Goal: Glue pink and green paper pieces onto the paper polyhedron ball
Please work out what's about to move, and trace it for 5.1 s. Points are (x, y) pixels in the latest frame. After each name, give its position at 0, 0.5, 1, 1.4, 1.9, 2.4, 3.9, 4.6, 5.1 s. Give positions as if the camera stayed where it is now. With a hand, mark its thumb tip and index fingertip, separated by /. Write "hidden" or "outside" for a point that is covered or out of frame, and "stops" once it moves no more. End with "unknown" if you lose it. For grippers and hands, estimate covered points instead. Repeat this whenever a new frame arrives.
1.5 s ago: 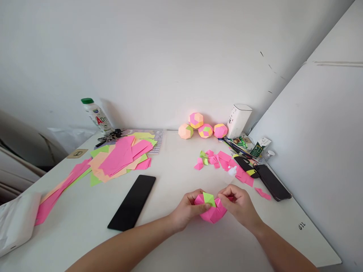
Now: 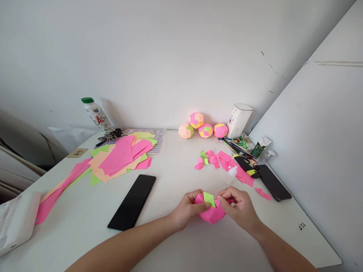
pink and green paper polyhedron ball: (211, 209) (211, 209) (210, 209) (212, 210) (212, 214) stops
left hand: (211, 205)/(205, 206) (211, 204)/(204, 206) (211, 204)/(204, 205) (211, 207)/(208, 207) (210, 209)/(209, 210) (208, 205)/(208, 208) (210, 212)/(206, 210) (210, 210)/(207, 210) (210, 207)/(206, 208)
right hand: (220, 198)/(225, 206) (219, 198)/(225, 207) (219, 198)/(224, 209) (218, 198)/(224, 205) (213, 202)/(221, 209) (216, 204)/(215, 205) (212, 210)/(219, 214) (211, 210)/(218, 212) (211, 215)/(215, 208)

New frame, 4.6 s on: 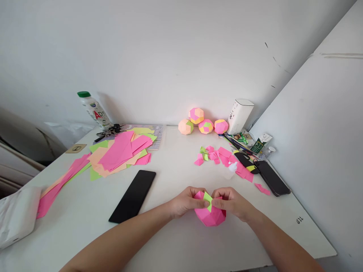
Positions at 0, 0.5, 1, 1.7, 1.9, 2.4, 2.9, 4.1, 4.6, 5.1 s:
left hand: (210, 205)/(207, 204) (210, 202)/(206, 203) (206, 187)/(208, 194) (206, 195)/(207, 199) (206, 195)/(208, 198) (207, 195)/(208, 199) (207, 198)/(207, 201) (210, 205)/(209, 206) (211, 206)/(208, 206) (208, 195)/(206, 201)
right hand: (211, 204)/(218, 206) (211, 210)/(215, 203) (214, 201)/(218, 191) (214, 202)/(215, 191) (214, 202)/(215, 190) (229, 188)/(228, 196) (215, 192)/(218, 199) (212, 203)/(216, 206) (209, 203)/(215, 207) (214, 197)/(218, 204)

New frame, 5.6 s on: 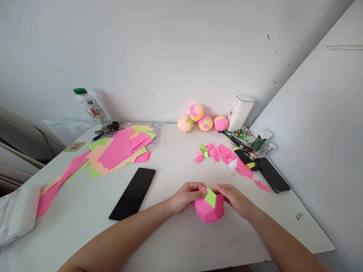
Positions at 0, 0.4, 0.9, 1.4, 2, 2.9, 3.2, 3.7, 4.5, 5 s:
small glue bottle with white nozzle: (230, 168) (230, 168) (230, 168) (226, 166) (231, 173) (227, 180) (225, 183) (224, 182) (224, 188) (224, 188)
right hand: (215, 185)/(216, 201) (212, 187)/(218, 195) (238, 168)/(241, 169) (223, 172)/(225, 162) (232, 180)/(232, 171) (228, 182)/(227, 178) (226, 183)/(227, 180) (226, 184)/(226, 179) (224, 190)/(226, 181) (226, 192)/(226, 184)

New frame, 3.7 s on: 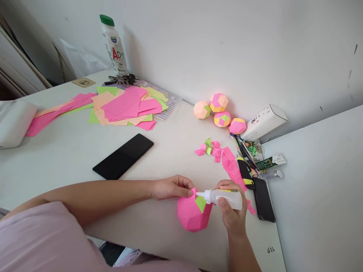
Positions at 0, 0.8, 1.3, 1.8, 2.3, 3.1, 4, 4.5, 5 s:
small glue bottle with white nozzle: (223, 199) (222, 206) (223, 208) (222, 205) (213, 191) (218, 191) (219, 194) (223, 191) (220, 188)
left hand: (194, 195)/(195, 196) (195, 196)/(196, 197) (195, 196)/(195, 197) (195, 197)/(196, 199) (193, 201)/(193, 205) (194, 193)/(193, 195) (194, 190)/(193, 193) (194, 193)/(194, 195) (195, 195)/(193, 197)
right hand: (220, 196)/(222, 191) (217, 202)/(222, 194) (218, 206)/(222, 197) (219, 203)/(222, 195) (222, 179)/(213, 191) (218, 194)/(225, 186) (219, 203)/(229, 194) (226, 190)/(229, 183) (227, 182)/(225, 181)

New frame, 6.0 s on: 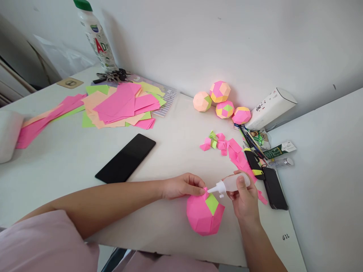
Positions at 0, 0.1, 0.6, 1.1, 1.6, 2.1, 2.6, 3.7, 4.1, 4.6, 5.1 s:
small glue bottle with white nozzle: (232, 183) (231, 183) (231, 184) (235, 184) (233, 184) (233, 186) (233, 184) (237, 182) (239, 182) (240, 171) (238, 167)
right hand: (240, 174)/(235, 174) (239, 173)/(234, 174) (238, 173)/(234, 174) (241, 175)/(237, 174) (239, 175)/(235, 174) (239, 176)/(234, 175) (239, 175)/(235, 174) (244, 174)/(241, 174) (247, 173)/(242, 173) (243, 169)/(241, 167) (232, 168)/(241, 163)

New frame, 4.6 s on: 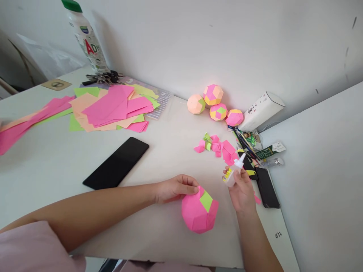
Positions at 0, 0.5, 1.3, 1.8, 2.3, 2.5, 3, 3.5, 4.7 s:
right hand: (236, 170)/(235, 167) (226, 169)/(235, 164) (210, 187)/(206, 193) (207, 194)/(211, 197) (207, 195)/(208, 196) (207, 195)/(207, 193) (207, 195)/(204, 193) (207, 196)/(205, 195) (208, 198)/(208, 200)

